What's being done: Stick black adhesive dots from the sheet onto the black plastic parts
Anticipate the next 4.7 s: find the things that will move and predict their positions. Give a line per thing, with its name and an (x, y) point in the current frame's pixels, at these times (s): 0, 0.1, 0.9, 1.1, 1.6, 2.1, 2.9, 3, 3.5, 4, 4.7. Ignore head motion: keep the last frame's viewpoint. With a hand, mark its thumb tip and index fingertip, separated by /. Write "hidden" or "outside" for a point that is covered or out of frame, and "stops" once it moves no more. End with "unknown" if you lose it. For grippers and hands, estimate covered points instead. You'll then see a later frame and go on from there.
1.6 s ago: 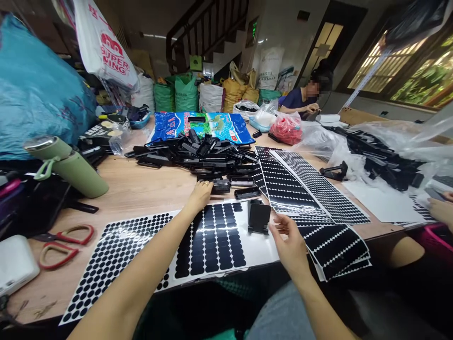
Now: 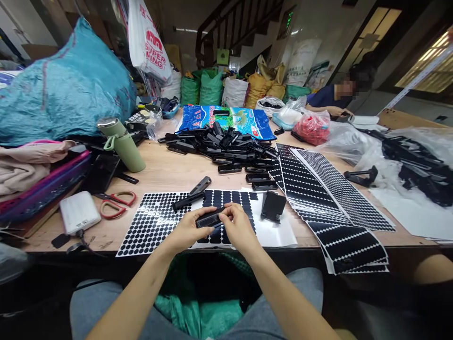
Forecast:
oblong black plastic part: (211, 218) (211, 220) (222, 227) (219, 229) (224, 235) (225, 236) hidden hidden hidden hidden hidden
oblong black plastic part: (188, 200) (188, 200) (188, 200) (188, 200) (188, 200) (188, 200) (182, 201) (182, 206) (199, 223) (210, 221) (211, 224)
left hand: (214, 229)/(217, 209) (214, 229)/(216, 212) (220, 234)/(221, 220) (224, 239)/(226, 222) (229, 244)/(234, 225) (232, 243)/(234, 225) (179, 200)/(179, 201) (175, 202)/(176, 203) (196, 213)/(200, 211) (202, 214)/(206, 213) (204, 218)/(206, 217)
right hand: (222, 215)/(221, 219) (226, 209)/(226, 210) (253, 198)/(252, 201) (237, 223)/(237, 229) (235, 232)/(234, 241) (235, 235)/(232, 241) (191, 234)/(190, 236) (194, 228)/(193, 232) (211, 213)/(209, 218) (232, 200)/(233, 200) (256, 192)/(256, 192)

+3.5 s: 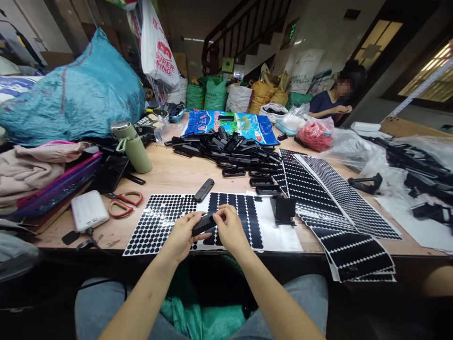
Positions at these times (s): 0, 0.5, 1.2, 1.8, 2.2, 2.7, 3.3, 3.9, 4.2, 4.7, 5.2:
oblong black plastic part: (205, 224) (217, 222) (218, 226) (221, 232) (223, 236) (225, 237) (224, 243) hidden hidden hidden hidden
oblong black plastic part: (205, 190) (205, 190) (205, 190) (205, 190) (205, 190) (205, 190) (205, 190) (205, 186) (205, 192) (203, 198) (217, 227)
left hand: (202, 214)/(206, 212) (209, 215)/(212, 214) (210, 219)/(212, 218) (212, 226)/(216, 223) (214, 229)/(218, 227) (216, 229)/(220, 227) (215, 241)/(220, 238) (205, 194)/(200, 189) (202, 198)/(200, 192) (197, 194)/(192, 193) (220, 232)/(218, 221)
right hand: (217, 214)/(215, 219) (237, 203)/(238, 203) (260, 195)/(260, 196) (241, 224)/(241, 228) (243, 227)/(243, 232) (245, 229)/(244, 234) (247, 227)/(252, 231) (194, 224)/(195, 222) (197, 224)/(196, 226) (210, 186)/(210, 190) (232, 221)/(232, 225)

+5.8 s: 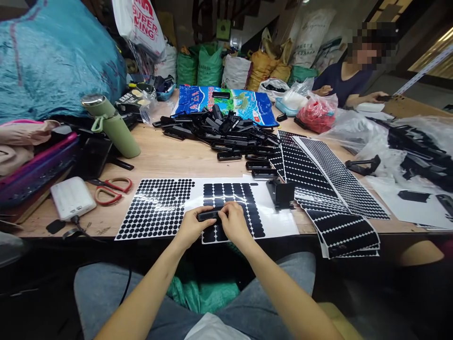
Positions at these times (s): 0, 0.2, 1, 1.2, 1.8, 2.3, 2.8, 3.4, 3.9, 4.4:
bunch of black plastic parts: hidden hidden hidden hidden hidden hidden hidden (246, 140) (220, 156) (182, 182)
left hand: (216, 219)/(214, 208) (216, 218)/(214, 208) (215, 222)/(213, 208) (215, 223)/(213, 209) (215, 223)/(213, 209) (212, 222)/(213, 209) (198, 173)/(196, 167) (222, 151)/(230, 145) (178, 136)/(171, 122) (175, 187)/(177, 165)
right hand: (221, 212)/(220, 216) (223, 207)/(222, 210) (219, 211)/(218, 217) (215, 214)/(215, 220) (216, 215)/(214, 220) (219, 212)/(224, 211) (224, 195)/(228, 193) (273, 131)/(279, 130) unknown

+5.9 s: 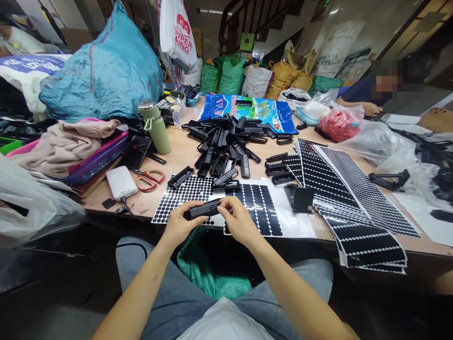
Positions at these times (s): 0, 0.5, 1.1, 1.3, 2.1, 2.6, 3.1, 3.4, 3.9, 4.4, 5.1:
oblong black plastic part: (204, 209) (218, 215) (235, 218) (236, 217) (240, 220) (241, 223) (242, 224) (224, 239) (219, 228) (228, 228) (229, 229)
left hand: (207, 217)/(203, 204) (221, 223)/(217, 210) (235, 223)/(233, 213) (235, 223)/(233, 213) (235, 227)/(233, 215) (236, 230)/(235, 218) (238, 232)/(235, 219) (225, 245)/(223, 229) (217, 230)/(213, 207) (227, 233)/(221, 206) (229, 234)/(225, 209)
right hand: (222, 207)/(223, 213) (230, 213)/(230, 218) (264, 187)/(269, 186) (265, 185)/(267, 184) (264, 216)/(265, 222) (266, 219)/(265, 226) (266, 220)/(265, 226) (233, 209)/(233, 210) (230, 211)/(230, 215) (242, 224)/(242, 229) (241, 223)/(243, 224)

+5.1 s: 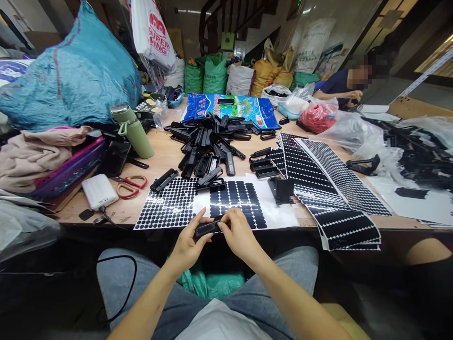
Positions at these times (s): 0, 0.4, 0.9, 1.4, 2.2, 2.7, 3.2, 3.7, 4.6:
oblong black plastic part: (210, 228) (216, 218) (223, 209) (219, 210) (223, 218) (225, 219) hidden hidden hidden
oblong black plastic part: (163, 180) (163, 180) (163, 180) (163, 180) (163, 180) (163, 180) (162, 181) (178, 199) (206, 206)
left hand: (210, 233)/(206, 208) (219, 226)/(215, 209) (222, 214)/(219, 201) (226, 217)/(224, 202) (230, 224)/(229, 208) (232, 230)/(229, 213) (163, 188)/(162, 186) (168, 197)/(170, 196) (195, 202)/(199, 201)
right hand: (222, 220)/(224, 221) (235, 197)/(234, 195) (250, 183)/(252, 182) (233, 204)/(233, 209) (232, 214)/(231, 221) (232, 216)/(236, 217) (200, 200)/(199, 200) (196, 193)/(196, 198) (228, 189)/(231, 187)

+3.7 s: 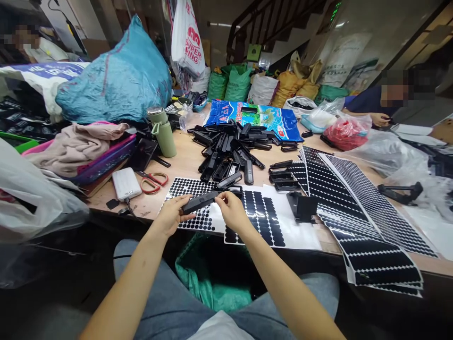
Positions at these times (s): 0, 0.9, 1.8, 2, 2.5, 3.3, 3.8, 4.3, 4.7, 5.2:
oblong black plastic part: (200, 201) (228, 213) (236, 216) (241, 219) (244, 222) (248, 224) (249, 223) (250, 224) (247, 225) (245, 217)
left hand: (190, 198)/(192, 197) (217, 207)/(220, 206) (226, 211)/(228, 207) (229, 212)/(232, 207) (231, 214)/(234, 210) (235, 218)/(237, 213) (236, 218)/(237, 212) (235, 219)/(236, 213) (234, 220)/(235, 213) (232, 214)/(231, 209)
right hand: (218, 197)/(217, 202) (249, 198)/(251, 195) (278, 197)/(278, 200) (270, 204)/(275, 203) (265, 219)/(271, 213) (267, 222)/(272, 217) (268, 222)/(274, 218) (266, 221)/(273, 218) (262, 219)/(264, 219) (259, 221)/(259, 227)

